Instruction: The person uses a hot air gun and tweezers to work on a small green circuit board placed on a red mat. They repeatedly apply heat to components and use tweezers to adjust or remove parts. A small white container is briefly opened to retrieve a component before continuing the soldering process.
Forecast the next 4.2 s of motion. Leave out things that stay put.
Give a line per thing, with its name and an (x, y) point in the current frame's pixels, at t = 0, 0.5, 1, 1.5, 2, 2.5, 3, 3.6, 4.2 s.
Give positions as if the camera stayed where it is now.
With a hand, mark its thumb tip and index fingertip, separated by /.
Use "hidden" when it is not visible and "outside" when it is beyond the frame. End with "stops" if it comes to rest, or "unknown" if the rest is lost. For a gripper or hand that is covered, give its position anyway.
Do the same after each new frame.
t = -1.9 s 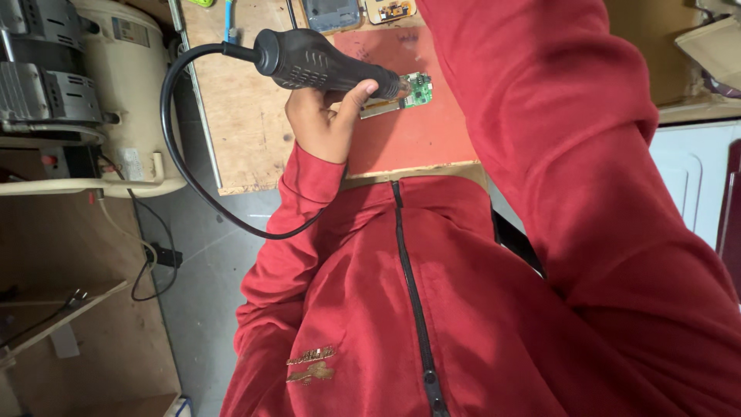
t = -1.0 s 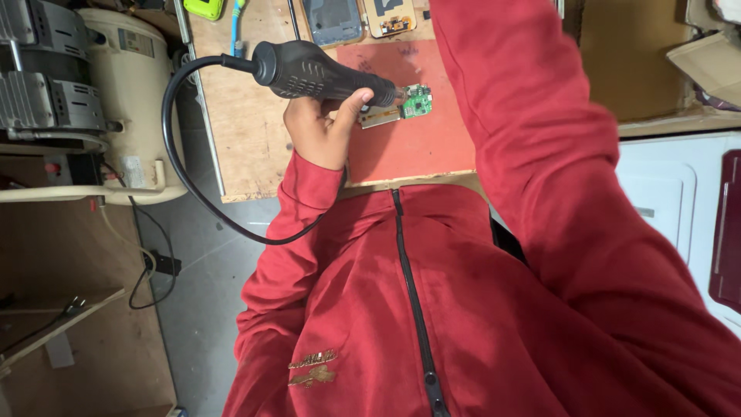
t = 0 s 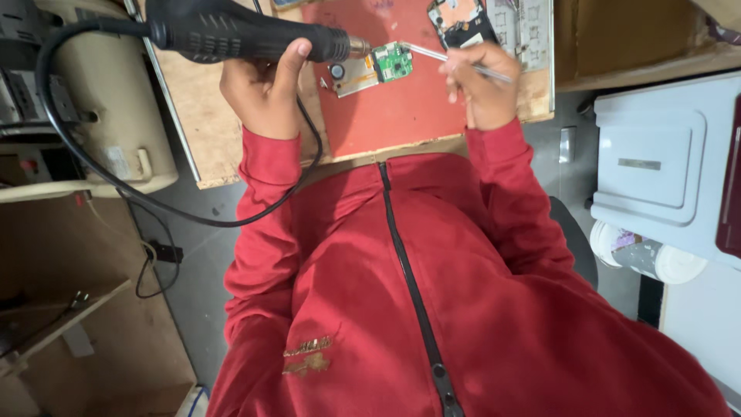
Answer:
black hot air gun: (243, 35) (248, 41) (248, 45) stops
metal tweezers: (456, 63) (440, 93) (439, 94) (438, 96) (441, 97) (440, 94) (446, 98) (439, 93) (439, 93)
left hand: (300, 45)/(281, 37) (304, 52)/(284, 46) (305, 55)/(282, 46) (307, 56)/(285, 47) (311, 54)/(290, 47) stops
right hand: (453, 61)/(453, 58) (432, 94)/(432, 91) (430, 95)/(430, 90) (430, 96)/(430, 92) (433, 98)/(435, 95) (432, 96)/(434, 93) (442, 96)/(443, 97) (430, 94)/(431, 91) (431, 92)/(433, 89)

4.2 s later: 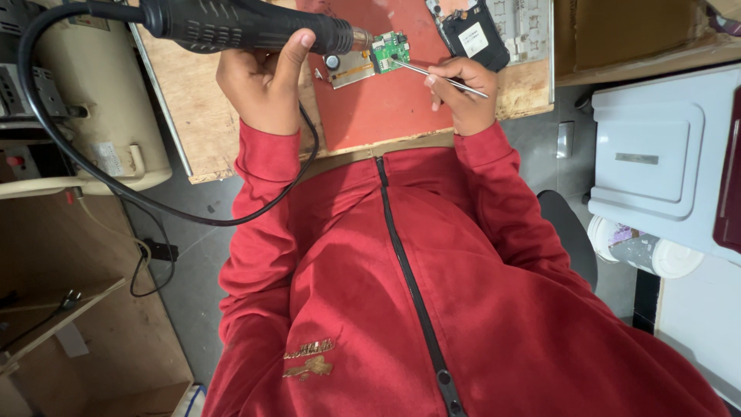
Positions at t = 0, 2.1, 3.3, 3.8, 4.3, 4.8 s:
black hot air gun: (241, 24) (249, 38) (260, 27) stops
left hand: (305, 36)/(280, 26) (306, 44)/(288, 38) (314, 38)/(293, 34) stops

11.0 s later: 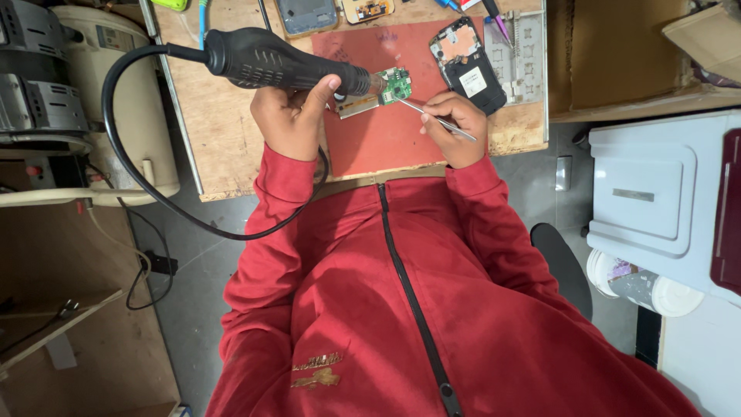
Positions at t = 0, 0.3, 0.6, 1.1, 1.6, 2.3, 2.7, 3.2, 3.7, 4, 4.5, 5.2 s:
left hand: (332, 80)/(317, 76) (332, 80)/(320, 78) (330, 79)/(314, 76) (331, 80)/(315, 75) (333, 81)/(319, 78) (324, 76)/(306, 68) (311, 73)/(299, 63) stops
right hand: (425, 116)/(427, 115) (424, 115)/(426, 112) (423, 114)/(427, 112) (423, 114)/(425, 111) (422, 115)/(425, 113) (428, 113)/(431, 109) (434, 113)/(437, 110) stops

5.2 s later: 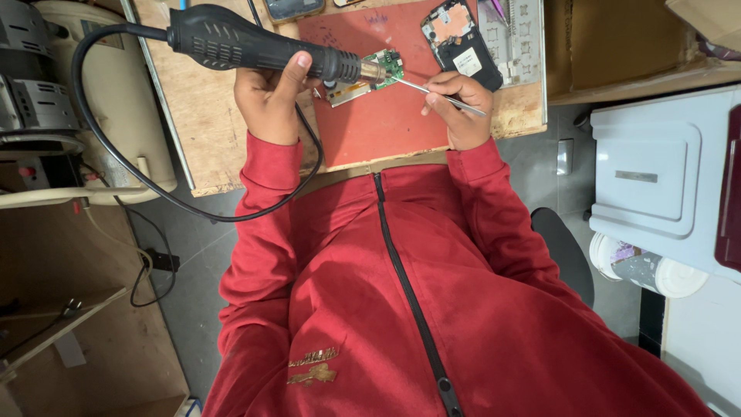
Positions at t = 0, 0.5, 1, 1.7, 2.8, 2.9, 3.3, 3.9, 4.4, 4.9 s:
black hot air gun: (264, 49) (263, 48) (260, 48) (258, 45) (269, 48) (269, 50) (263, 48) (281, 51) (273, 48) (267, 48)
metal tweezers: (438, 95) (437, 95) (437, 94) (452, 98) (441, 117) (432, 123) (410, 112) (433, 116) stops
left hand: (301, 57)/(288, 49) (299, 57)/(286, 47) (298, 55)/(283, 47) (298, 54)/(281, 45) (306, 59)/(290, 49) (306, 59)/(289, 50) (302, 56)/(286, 49) (322, 65)/(302, 57) (316, 63)/(294, 52) (310, 59)/(290, 51)
right hand: (430, 96)/(434, 93) (431, 96)/(434, 93) (432, 95)/(435, 92) (446, 97)/(448, 95) (429, 111)/(435, 110) (423, 117)/(428, 117) (415, 129)/(414, 125) (422, 111)/(426, 108) stops

